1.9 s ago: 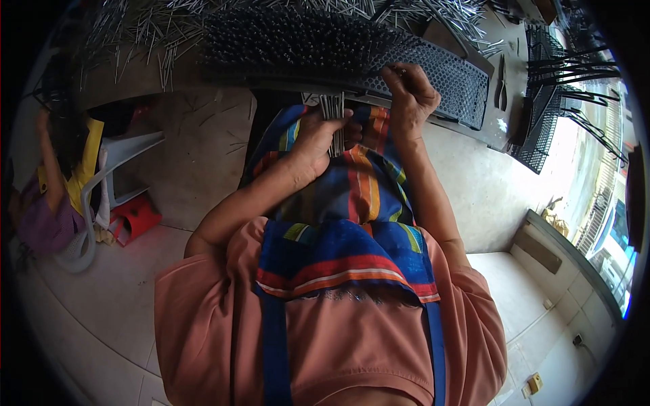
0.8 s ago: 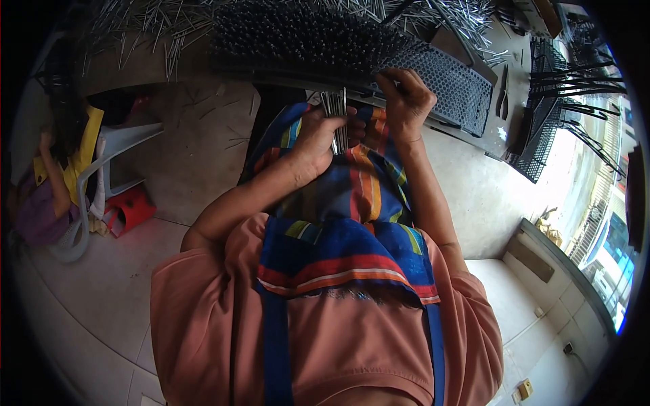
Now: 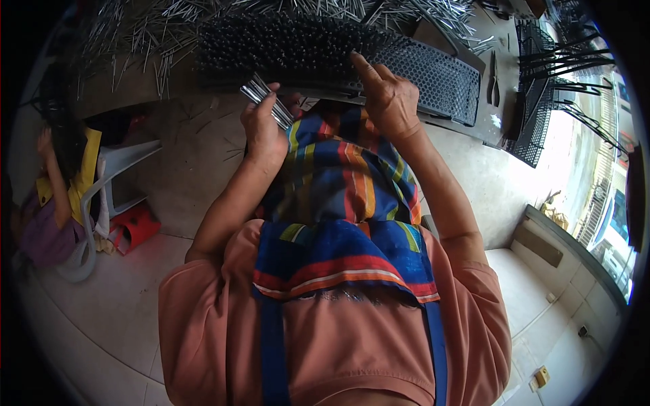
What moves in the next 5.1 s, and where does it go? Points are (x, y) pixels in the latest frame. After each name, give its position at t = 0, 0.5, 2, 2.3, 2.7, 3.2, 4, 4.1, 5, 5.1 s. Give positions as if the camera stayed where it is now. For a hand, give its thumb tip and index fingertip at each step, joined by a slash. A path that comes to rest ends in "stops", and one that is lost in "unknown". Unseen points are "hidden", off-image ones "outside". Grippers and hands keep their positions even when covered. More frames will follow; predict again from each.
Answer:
black perforated metal rack: (343, 56) (342, 53) (324, 57) stops
small bundle of metal pins: (267, 100) (264, 94) (381, 110) (385, 122) (374, 121) (356, 99) (365, 94) (365, 93) (363, 83) (365, 84)
left hand: (273, 94)/(276, 84) (272, 83)/(271, 74) (392, 117)/(399, 113) (399, 125)/(405, 122) (386, 119)/(392, 122) (364, 106)/(373, 99) (380, 96)/(382, 91) (380, 95)/(383, 91) (374, 83)/(380, 78) (373, 86)/(381, 80)
right hand: (370, 81)/(355, 56) (427, 87)/(438, 63) (410, 103)/(404, 102) (403, 107)/(404, 112) (394, 105)/(394, 107) (419, 47)/(420, 42) (399, 39)/(399, 35) (394, 34)/(394, 31) (418, 48)/(420, 53) (422, 42)/(424, 41)

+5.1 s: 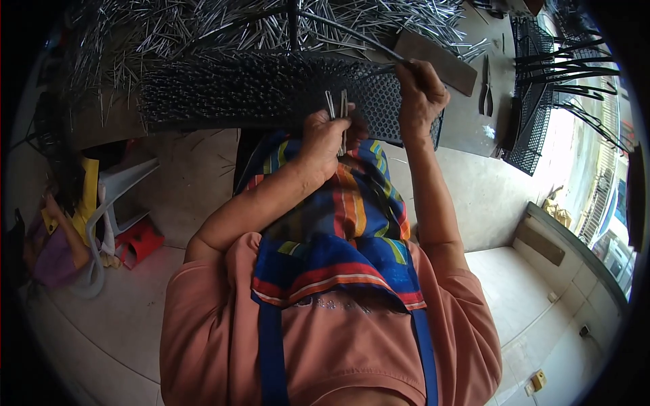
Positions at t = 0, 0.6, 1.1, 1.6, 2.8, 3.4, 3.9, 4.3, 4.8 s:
small bundle of metal pins: (338, 119) (348, 118) (348, 115) (350, 115) (360, 110) (362, 110) (367, 104) (358, 108) (366, 107)
left hand: (347, 121)/(355, 112) (359, 120)/(364, 114) (358, 117)/(363, 110) (364, 115)/(368, 107) (364, 114)/(368, 111) (366, 111)/(371, 109) (370, 110)/(378, 108) (364, 111)/(373, 111) (371, 109)/(381, 109)
right hand: (397, 68)/(400, 67) (392, 68)/(395, 63) (380, 65)/(384, 57) (385, 82)/(386, 76) (401, 68)/(402, 63) (393, 74)/(397, 67) (398, 87)/(402, 96) (417, 76)/(418, 71) (407, 72)/(410, 66)

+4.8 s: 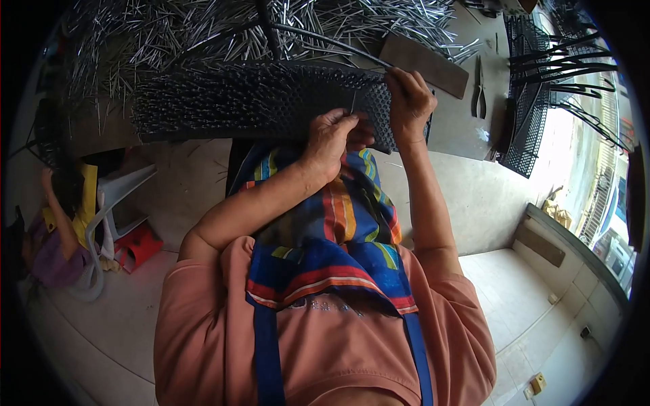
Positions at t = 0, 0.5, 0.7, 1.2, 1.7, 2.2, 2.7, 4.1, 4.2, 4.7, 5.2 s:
thick bundle of metal pins: hidden hidden hidden hidden hidden (224, 1) outside outside outside (227, 2) (100, 113)
left hand: (355, 116)/(366, 116) (376, 118)/(381, 115) (370, 114)/(372, 109) (283, 80)/(292, 58) (228, 34)/(228, 1) (239, 18)/outside outside outside outside (233, 12)/(234, 2) (116, 94)/(106, 95)
right hand: (392, 78)/(395, 71) (393, 97)/(392, 95) (415, 80)/(420, 77) (394, 108)/(398, 93) (391, 115)/(393, 100) (390, 117)/(392, 103) (408, 98)/(409, 93) outside outside outside (406, 36)/(406, 29)

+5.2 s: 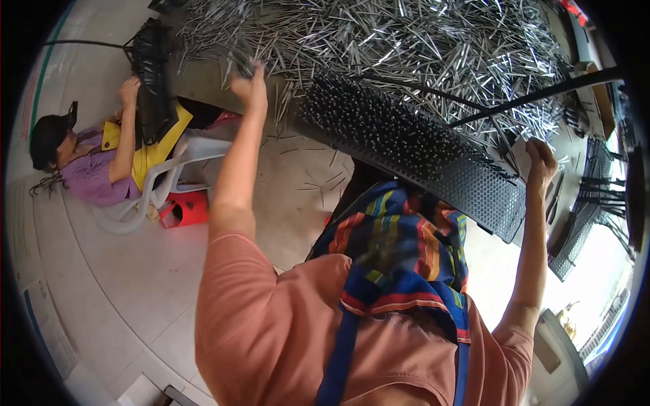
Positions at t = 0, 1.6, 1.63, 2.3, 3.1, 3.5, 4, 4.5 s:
thick bundle of metal pins: (245, 67) (447, 220) (448, 220) (430, 217) (441, 211) (441, 212) (441, 207) (444, 207)
left hand: (270, 60)/(259, 54) (456, 230)/(464, 216) (456, 231)/(464, 219) (441, 225)/(444, 216) (454, 218)/(457, 209) stops
right hand: (531, 151)/(532, 144) (466, 211)/(465, 215) (466, 212)/(464, 216) (493, 195)/(493, 193) (480, 162)/(482, 155) (479, 156)/(481, 149) (478, 173)/(480, 166) (500, 176)/(501, 173)

